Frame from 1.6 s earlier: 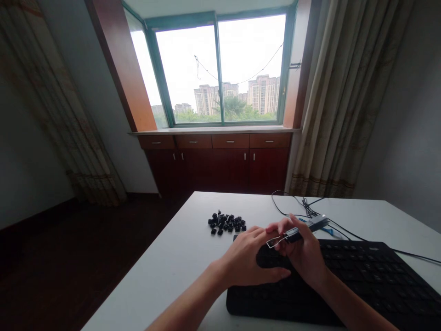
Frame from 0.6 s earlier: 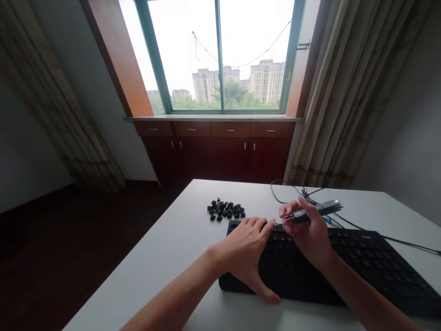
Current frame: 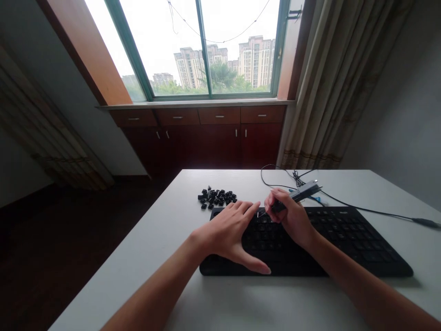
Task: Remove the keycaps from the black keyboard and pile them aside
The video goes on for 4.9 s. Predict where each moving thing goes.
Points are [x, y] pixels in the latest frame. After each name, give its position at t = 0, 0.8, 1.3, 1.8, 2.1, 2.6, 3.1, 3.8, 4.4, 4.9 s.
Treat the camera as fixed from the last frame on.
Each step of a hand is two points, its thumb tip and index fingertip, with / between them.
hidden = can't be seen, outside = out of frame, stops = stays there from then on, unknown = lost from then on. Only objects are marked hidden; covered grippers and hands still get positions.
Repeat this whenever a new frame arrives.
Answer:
dark gray keycap puller: [294, 197] [284, 200] [283, 197] [282, 201] [281, 197] [270, 191] [274, 193] stops
left hand: [267, 277]/[267, 208] [258, 212]/[260, 217] [255, 220]/[264, 216] [257, 225]/[262, 220] [256, 222]/[260, 220] [254, 218]/[258, 217] [254, 220]/[258, 218] [254, 218]/[258, 219] [252, 220]/[261, 216] [248, 219]/[258, 221]
right hand: [272, 190]/[273, 206] [261, 196]/[265, 216] [261, 198]/[268, 217] [259, 199]/[265, 213] [258, 198]/[267, 213] [252, 194]/[261, 210] [256, 195]/[264, 212] [258, 192]/[262, 205] [259, 195]/[261, 207] [259, 190]/[260, 197]

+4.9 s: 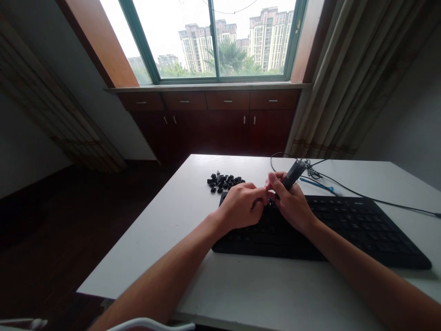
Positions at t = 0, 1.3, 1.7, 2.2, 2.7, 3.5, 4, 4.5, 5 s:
left hand: [257, 202]/[267, 205] [272, 206]/[274, 208] [266, 206]/[273, 205] stops
right hand: [271, 174]/[270, 182] [269, 176]/[276, 200] [267, 178]/[276, 202] [266, 180]/[276, 202] [270, 176]/[280, 199] [266, 187]/[280, 200] [267, 183]/[275, 199] [268, 179]/[277, 199] [265, 177]/[272, 195]

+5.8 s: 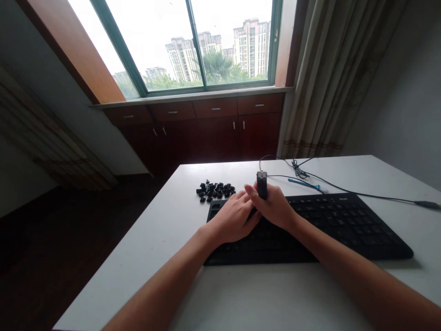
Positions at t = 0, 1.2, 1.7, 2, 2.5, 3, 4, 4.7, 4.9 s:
dark gray keycap puller: [263, 188] [270, 184] [280, 181] [280, 179] [279, 179] [282, 176] [293, 206] [289, 208] [284, 203]
black keycap: hidden hidden hidden [222, 198] [211, 187] hidden hidden hidden hidden
left hand: [262, 214]/[268, 203] [262, 209]/[268, 207] [250, 224]/[246, 214] [239, 203]/[238, 201] [219, 184]/[221, 184] [245, 195]/[248, 193] [255, 229]/[260, 224] [255, 228]/[261, 228] [253, 228]/[261, 229]
right hand: [246, 189]/[255, 200] [253, 183]/[262, 202] [262, 176]/[264, 194] [262, 175]/[265, 193] [259, 177]/[263, 195] [264, 173]/[267, 191] [265, 203]/[274, 227] [264, 205]/[272, 228] [260, 202]/[270, 224]

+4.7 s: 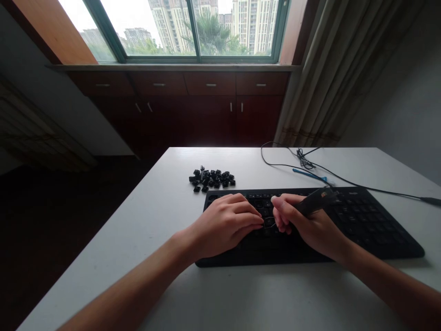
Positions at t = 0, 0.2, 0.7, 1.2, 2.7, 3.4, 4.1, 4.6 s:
dark gray keycap puller: [305, 206] [300, 200] [279, 191] [280, 197] [274, 198] [270, 199] [283, 188] [301, 187]
left hand: [260, 226]/[266, 225] [258, 226]/[266, 226] [258, 226]/[267, 227] [259, 227]/[257, 215] [266, 230]/[273, 196] [269, 225]/[277, 188] [269, 223]/[273, 186] [256, 226]/[241, 227]
right hand: [274, 201]/[282, 227] [269, 197]/[279, 222] [255, 190]/[268, 214] [251, 199]/[260, 215] [249, 201]/[261, 223] [247, 198]/[263, 217] [261, 183]/[274, 210] [270, 179]/[277, 210]

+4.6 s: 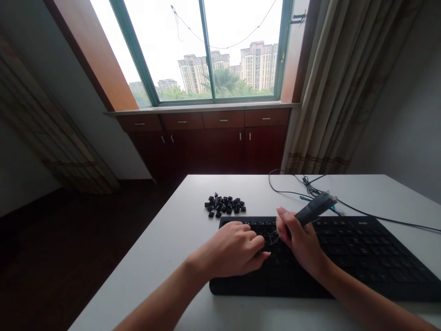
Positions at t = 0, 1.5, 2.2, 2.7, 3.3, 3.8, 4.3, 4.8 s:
dark gray keycap puller: [305, 215] [296, 205] [290, 216] [283, 221] [284, 231] [286, 228] [288, 225] [292, 216]
left hand: [268, 254]/[253, 254] [246, 216]/[252, 208] [280, 269]/[279, 260] [279, 268]/[278, 264] [286, 274]/[279, 236] [286, 267]/[287, 231] [286, 265]/[285, 231] [288, 260]/[284, 225]
right hand: [277, 208]/[286, 238] [274, 206]/[289, 234] [270, 228]/[289, 251] [270, 237]/[284, 256] [265, 241]/[275, 257] [268, 231]/[279, 250] [268, 229]/[281, 247] [274, 214]/[284, 234]

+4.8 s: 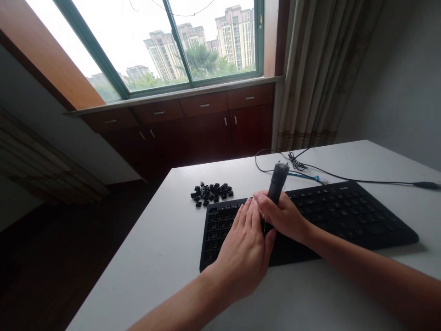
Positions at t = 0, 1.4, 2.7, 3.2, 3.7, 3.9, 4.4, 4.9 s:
dark gray keycap puller: [274, 192] [270, 215] [294, 181] [295, 181] [293, 172] [290, 172] [299, 183] [298, 184]
left hand: [273, 234]/[268, 202] [271, 238]/[274, 205] [263, 233]/[255, 223] [211, 192]/[217, 192] [251, 226]/[251, 200] [265, 272]/[263, 205] [254, 281]/[257, 203] [249, 271]/[256, 202]
right hand: [256, 193]/[268, 210] [249, 218]/[259, 232] [268, 180]/[278, 202] [269, 180]/[279, 202] [268, 175]/[278, 197] [269, 175]/[282, 196] [276, 183]/[290, 205] [275, 185]/[289, 207]

